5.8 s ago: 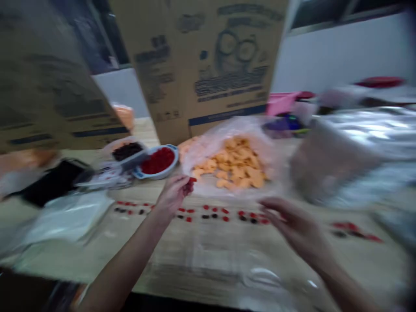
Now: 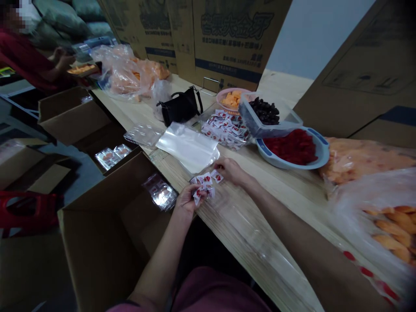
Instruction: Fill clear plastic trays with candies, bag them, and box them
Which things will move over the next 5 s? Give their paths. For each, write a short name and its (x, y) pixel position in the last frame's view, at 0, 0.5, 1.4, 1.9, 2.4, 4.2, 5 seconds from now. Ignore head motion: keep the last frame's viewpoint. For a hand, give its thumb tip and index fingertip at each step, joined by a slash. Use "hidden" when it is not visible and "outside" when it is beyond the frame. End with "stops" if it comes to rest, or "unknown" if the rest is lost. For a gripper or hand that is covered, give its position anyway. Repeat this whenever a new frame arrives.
white sachet with red print: hidden hidden hidden hidden (248, 189) (245, 200) (245, 200)
bunch of white and red sachets: (203, 188) (214, 187) (211, 189) (226, 189) (223, 191) (260, 225) (276, 249)
left hand: (202, 188)/(196, 183) (213, 190)/(210, 180) (211, 186)/(206, 179) (227, 184)/(223, 177) (225, 188)/(222, 180) (263, 217)/(261, 208) (272, 231)/(285, 235)
right hand: (220, 170)/(214, 170) (216, 183)/(212, 175) (237, 182)/(237, 182) (237, 194)/(238, 192) (257, 190)/(251, 190) (289, 228)/(288, 230) (310, 260)/(299, 246)

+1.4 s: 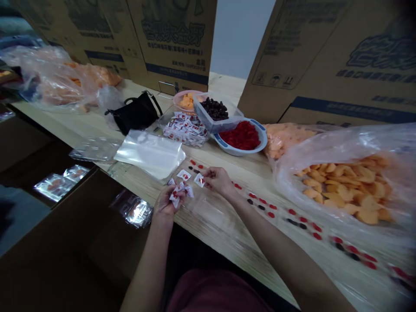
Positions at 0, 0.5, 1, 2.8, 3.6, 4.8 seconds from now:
white sachet with red print: hidden hidden (213, 182) (213, 193) stops
bunch of white and red sachets: (179, 192) (193, 187) (190, 190) (227, 212) (242, 228) (264, 260)
left hand: (178, 188)/(173, 182) (193, 183)/(189, 177) (191, 187)/(187, 179) (227, 203)/(225, 196) (237, 213)/(246, 214) (259, 231)/(282, 247)
right hand: (203, 178)/(203, 178) (203, 189)/(204, 187) (220, 180)/(214, 182) (244, 207)/(244, 208) (264, 227)/(256, 219) (287, 260)/(286, 264)

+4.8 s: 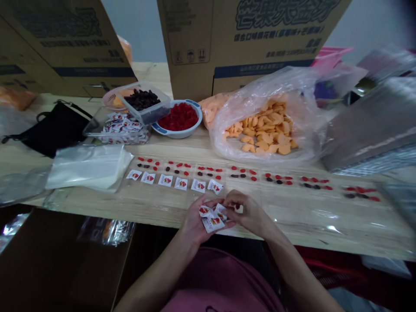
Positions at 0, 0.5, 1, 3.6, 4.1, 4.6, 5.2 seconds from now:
white sachet with red print: (221, 211) (229, 198) (236, 187) stops
white sachet with red print: hidden hidden (226, 217) hidden hidden (250, 190) (250, 190)
bunch of white and red sachets: (212, 217) (222, 222) (240, 236) hidden hidden hidden hidden
bunch of white and red sachets: hidden hidden hidden hidden hidden (161, 150) (261, 214)
left hand: (207, 196)/(222, 200) (215, 198)/(236, 206) (223, 197)/(243, 212) (146, 123)/(144, 123) (121, 104)/(122, 107) (162, 151)/(162, 143) (266, 212)/(270, 205)
right hand: (224, 208)/(225, 211) (238, 181)/(235, 187) (235, 224)/(227, 215) unknown

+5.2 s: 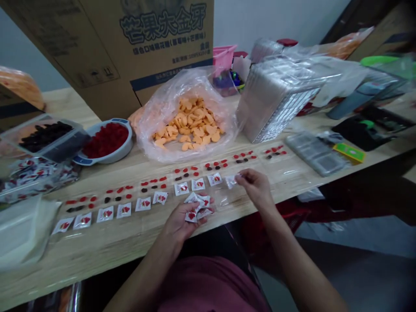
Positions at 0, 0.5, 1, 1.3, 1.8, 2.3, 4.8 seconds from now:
white sachet with red print: hidden hidden hidden hidden (254, 185) (261, 167) hidden
bunch of white and red sachets: (198, 207) (222, 204) (245, 208) (241, 205) (249, 208) hidden hidden
left hand: (201, 204)/(205, 195) (224, 201)/(226, 194) (246, 204)/(250, 198) (241, 196)/(249, 194) (248, 194)/(256, 192) (237, 179)/(252, 181) (164, 187)/(177, 188)
right hand: (233, 176)/(234, 178) (224, 185)/(221, 182) (255, 171)/(258, 175) (251, 172)/(252, 179) (266, 180)/(266, 183) (268, 170)/(264, 166) unknown

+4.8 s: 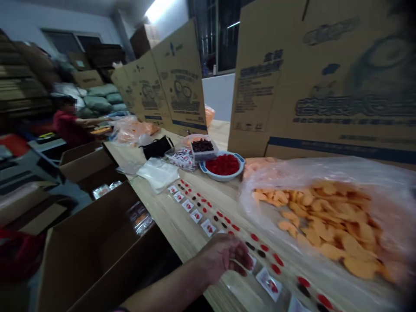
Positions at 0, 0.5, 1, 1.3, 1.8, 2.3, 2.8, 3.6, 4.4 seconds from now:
orange mango-shaped candies: hidden hidden hidden hidden hidden hidden (247, 288) (237, 287) (238, 283)
orange mango-shaped candies: hidden hidden hidden hidden hidden (333, 200) (261, 293) (246, 290) (256, 306)
left hand: (241, 241)/(249, 255) (170, 181)/(169, 185) (205, 176)/(205, 179) (264, 216)/(264, 219) (283, 195)/(288, 198) (284, 207)/(288, 208) (238, 277)/(242, 283) (237, 291)/(240, 284) (282, 212)/(284, 216)

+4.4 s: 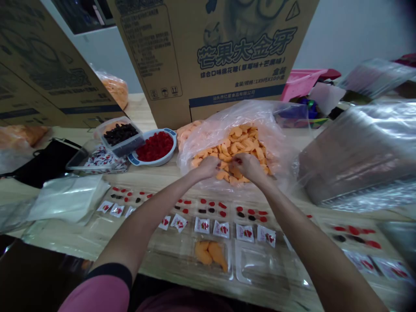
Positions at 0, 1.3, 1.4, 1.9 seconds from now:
orange mango-shaped candies: hidden (252, 258) (256, 268) hidden
orange mango-shaped candies: hidden (274, 245) (277, 269) (267, 277)
left hand: (216, 169)/(218, 171) (247, 252)/(248, 246) (248, 261)/(252, 259) (257, 279)/(254, 272)
right hand: (236, 162)/(232, 162) (274, 247)/(271, 235) (279, 266)/(272, 260) (273, 282)/(267, 279)

